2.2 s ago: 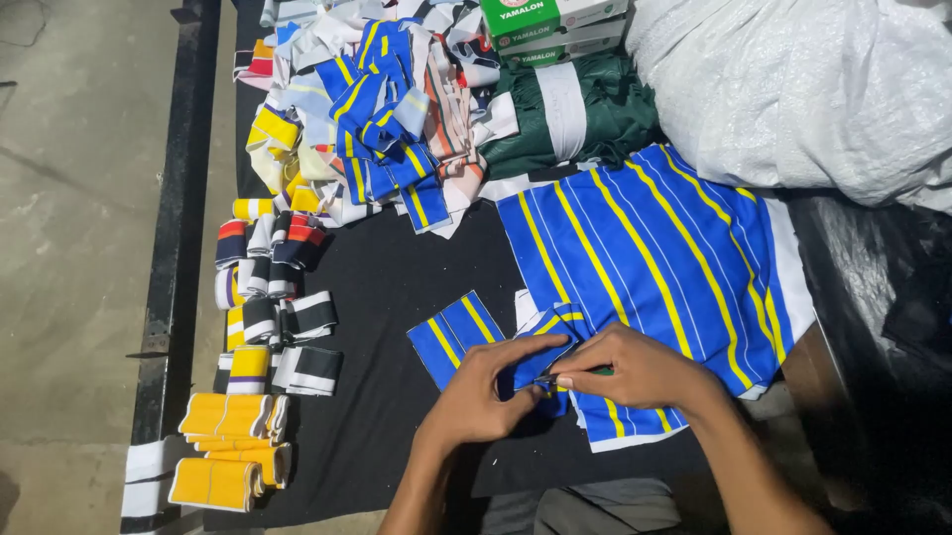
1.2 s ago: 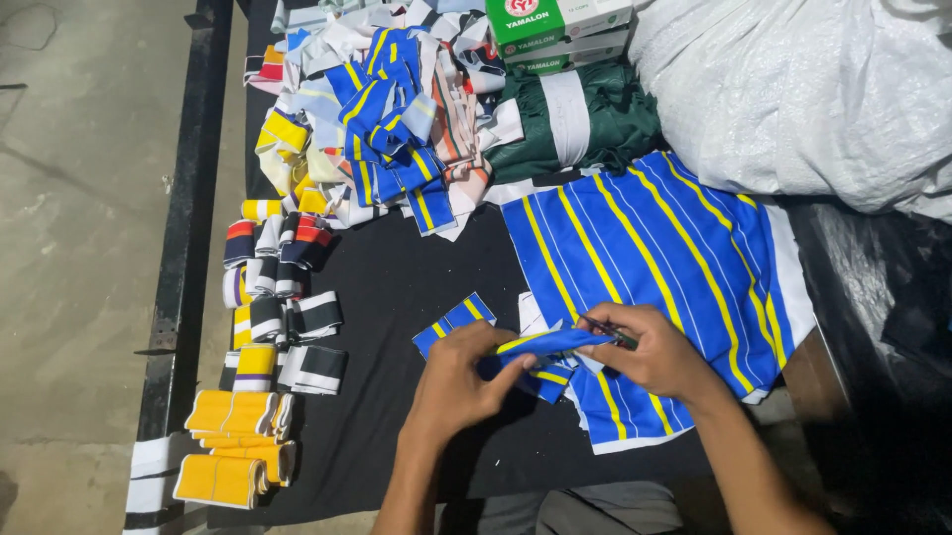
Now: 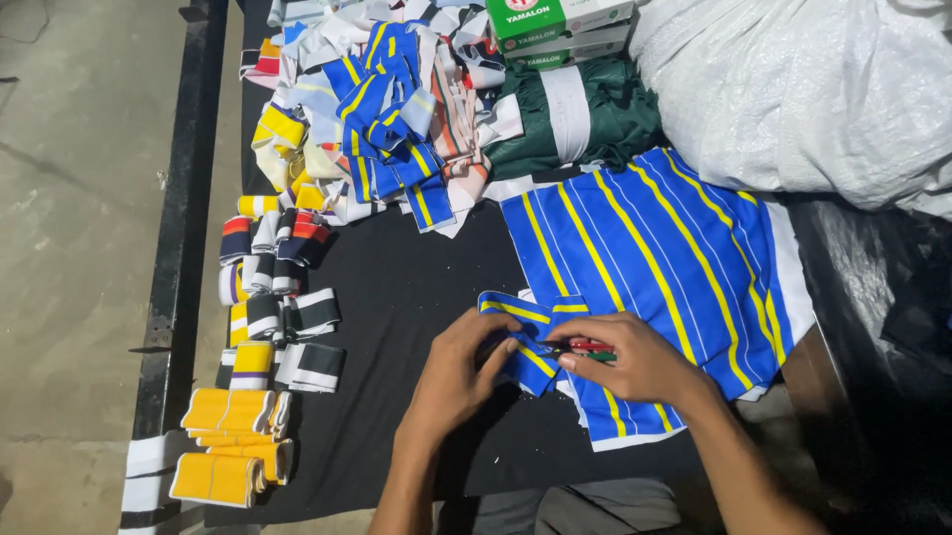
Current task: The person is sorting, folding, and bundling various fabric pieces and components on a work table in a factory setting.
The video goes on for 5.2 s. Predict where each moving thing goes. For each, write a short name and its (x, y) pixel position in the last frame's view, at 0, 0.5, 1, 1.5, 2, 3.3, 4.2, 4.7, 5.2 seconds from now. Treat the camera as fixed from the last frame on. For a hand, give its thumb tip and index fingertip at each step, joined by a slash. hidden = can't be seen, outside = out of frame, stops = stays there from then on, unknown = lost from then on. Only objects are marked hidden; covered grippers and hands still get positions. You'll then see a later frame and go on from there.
blue and yellow striped fabric strip: (521, 339) (524, 342) (526, 350) (530, 357) (532, 356) (537, 359) stops
red and green thread snips: (585, 349) (590, 350) (590, 352) (592, 354) (595, 355) (592, 362) (591, 363) (607, 340) (603, 343)
left hand: (513, 343)/(521, 323) (532, 354)/(532, 332) (539, 366)/(547, 332) (548, 376)/(563, 344) (549, 374)/(559, 341) (558, 378)/(569, 340) (557, 380)/(571, 340) (543, 364)/(558, 359) (534, 361)/(531, 339)
right hand: (561, 355)/(543, 344) (566, 355)/(546, 348) (568, 353)/(547, 349) (567, 357)/(542, 356) (568, 366)/(555, 362) (565, 368)/(570, 381) (565, 372)/(557, 378) (579, 352)/(562, 343) (568, 366)/(573, 362)

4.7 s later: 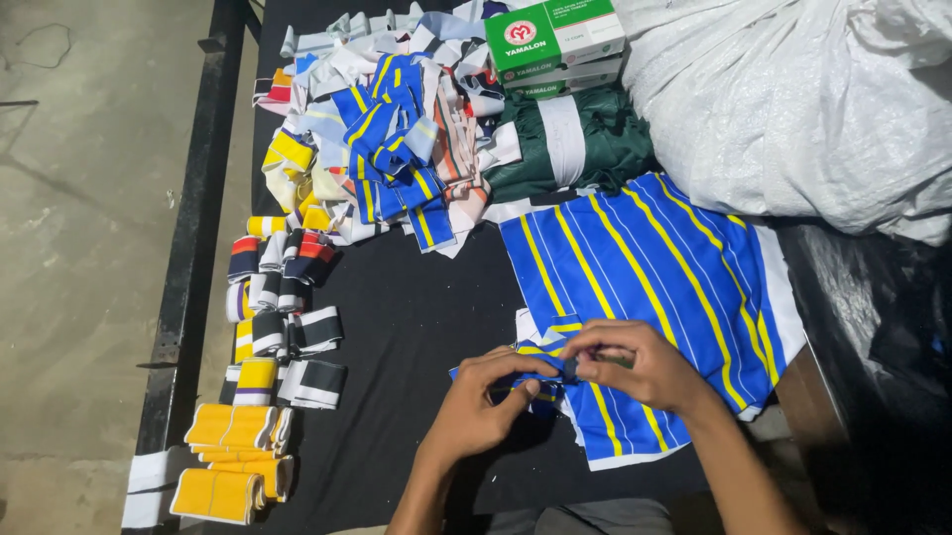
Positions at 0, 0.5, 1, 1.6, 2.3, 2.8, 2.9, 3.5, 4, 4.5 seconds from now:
red and green thread snips: (604, 357) (600, 360) (611, 355) (622, 343) (615, 342) (608, 339) (607, 338) (601, 338) (604, 340) (609, 335)
left hand: (542, 379)/(556, 374) (533, 376)/(530, 355) (522, 390)/(506, 394) (533, 376)/(490, 392) (525, 375)/(535, 383) (528, 376)/(540, 388) (517, 379)/(544, 389) (534, 381)/(550, 390) (542, 383)/(549, 381) (540, 381)/(540, 369)
right hand: (577, 368)/(560, 359) (567, 382)/(571, 378) (581, 371)/(580, 374) (597, 360)/(593, 361) (588, 357)/(582, 356) (586, 351)/(578, 351) (586, 350)/(577, 350) (580, 352)/(573, 351) (578, 345)/(570, 334) (581, 344)/(570, 322)

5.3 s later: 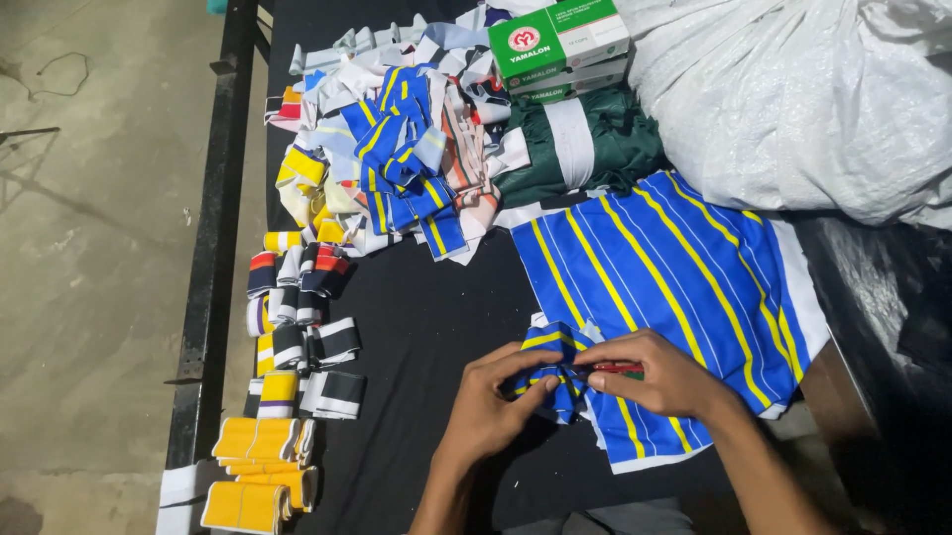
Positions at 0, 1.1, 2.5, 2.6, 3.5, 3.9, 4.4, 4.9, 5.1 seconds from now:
blue and yellow striped fabric strip: (550, 370) (559, 376) (560, 372) (561, 372) (565, 375) (564, 374) (568, 376) stops
left hand: (555, 378)/(562, 356) (567, 384)/(576, 362) (569, 388)/(577, 360) (571, 390)/(579, 362) (579, 393)/(586, 360) (577, 393)/(583, 356) (584, 396)/(589, 358) (588, 401)/(592, 356) (588, 403)/(592, 357)
right hand: (591, 379)/(572, 363) (584, 377)/(575, 383) (585, 382)/(574, 379) (584, 385)/(576, 385) (586, 387)/(585, 393) stops

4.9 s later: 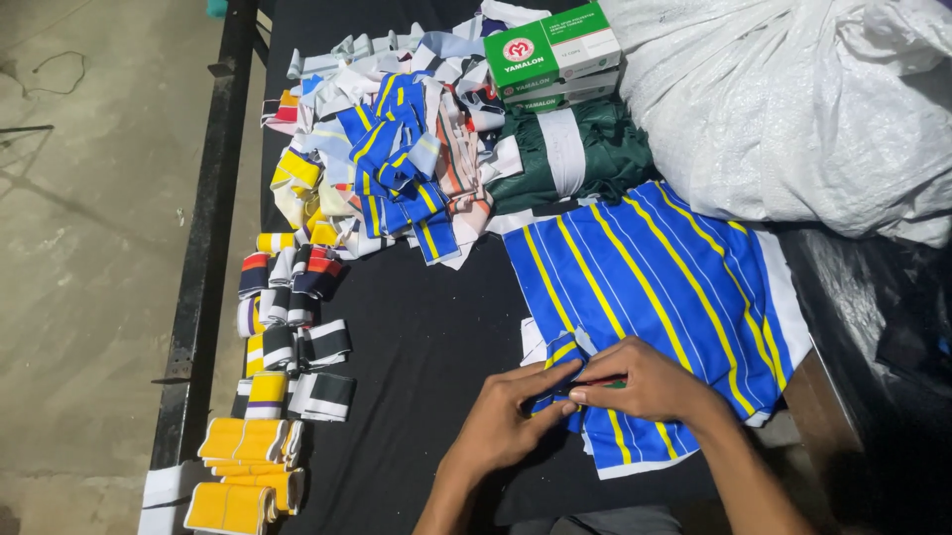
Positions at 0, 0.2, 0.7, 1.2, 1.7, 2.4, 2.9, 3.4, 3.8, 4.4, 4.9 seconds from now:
red and green thread snips: (602, 383) (603, 383) (603, 385) (604, 383) (605, 380) (603, 371) (619, 368) (621, 362) (620, 360) (624, 346) (618, 337)
left hand: (574, 405)/(579, 361) (575, 407)/(579, 361) (576, 408)/(581, 362) (576, 407)/(581, 361) (573, 404)/(578, 360) (546, 390)/(557, 387) (551, 406)/(539, 394) (531, 377)/(512, 389) (523, 366)/(527, 359) (531, 381)/(551, 395) (540, 377)/(545, 367)
right hand: (574, 396)/(570, 400) (574, 397)/(569, 401) (574, 402)/(568, 404) (578, 400)/(566, 400) (577, 399)/(567, 400) (568, 394)/(554, 359) (589, 389)/(584, 390) (592, 382)/(580, 375) (592, 376)/(585, 377) (599, 356)/(587, 351) (587, 345)/(577, 314)

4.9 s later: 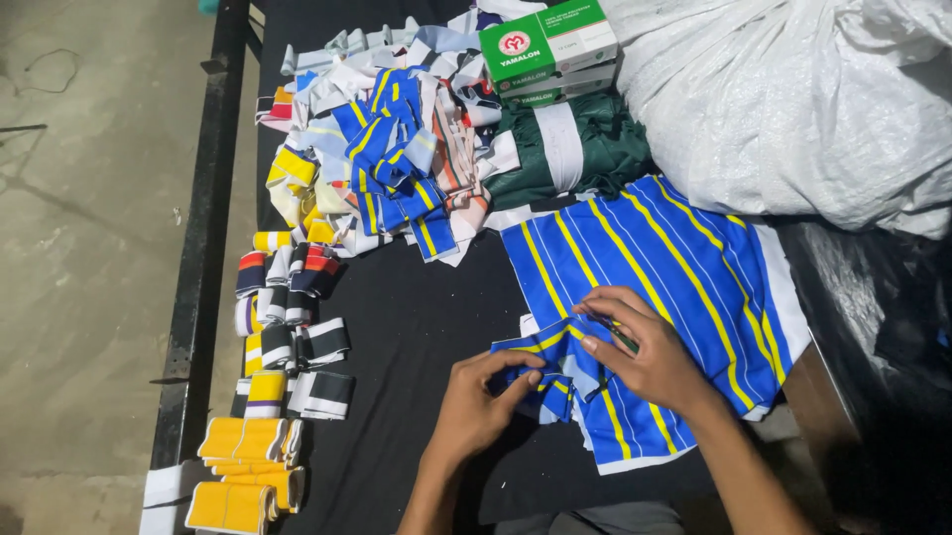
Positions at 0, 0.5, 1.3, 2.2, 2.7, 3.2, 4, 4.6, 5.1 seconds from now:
blue and yellow striped fabric strip: (547, 360) (540, 371) (536, 371) (534, 369) (531, 369) (532, 368) (535, 370) (536, 373) (531, 365)
red and green thread snips: (616, 333) (594, 371) stops
left hand: (538, 374)/(543, 364) (542, 376)/(544, 357) (539, 369)/(532, 349) (548, 377)/(542, 351) (550, 378)/(544, 348) (553, 375)/(546, 344) (560, 382)/(554, 346) (529, 370)/(530, 366) (517, 369)/(522, 367)
right hand: (584, 341)/(574, 310) (576, 383)/(558, 368) (574, 379)/(557, 368) (570, 376)/(553, 363) (572, 374)/(555, 362) (569, 370)/(553, 361) stops

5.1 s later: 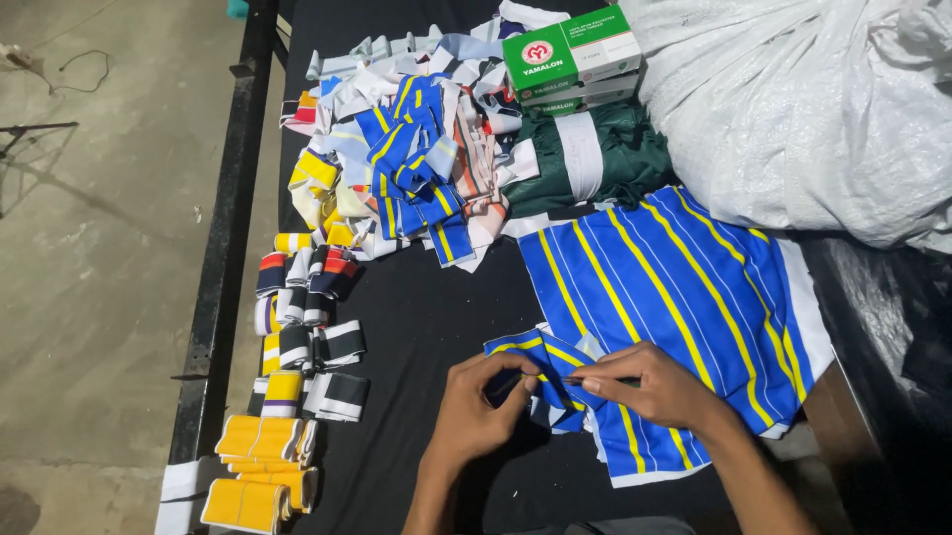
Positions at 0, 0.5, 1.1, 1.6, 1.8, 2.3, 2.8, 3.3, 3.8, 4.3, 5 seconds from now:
left hand: (533, 376)/(538, 375) (540, 378)/(536, 377) (554, 392)/(555, 374) (558, 399)/(558, 374) (555, 401)/(557, 376) (560, 405)/(566, 379) (563, 410)/(571, 384) (566, 410)/(573, 384) (564, 412)/(573, 384) (567, 406)/(579, 383) (570, 411)/(580, 380)
right hand: (587, 385)/(566, 377) (586, 385)/(566, 379) (586, 388)/(568, 380) (585, 393)/(569, 379) (586, 393)/(570, 379) (586, 393)/(575, 380) (585, 399)/(572, 386) (585, 401)/(571, 389) (586, 399)/(574, 393) (586, 402)/(571, 397) (587, 403)/(594, 417)

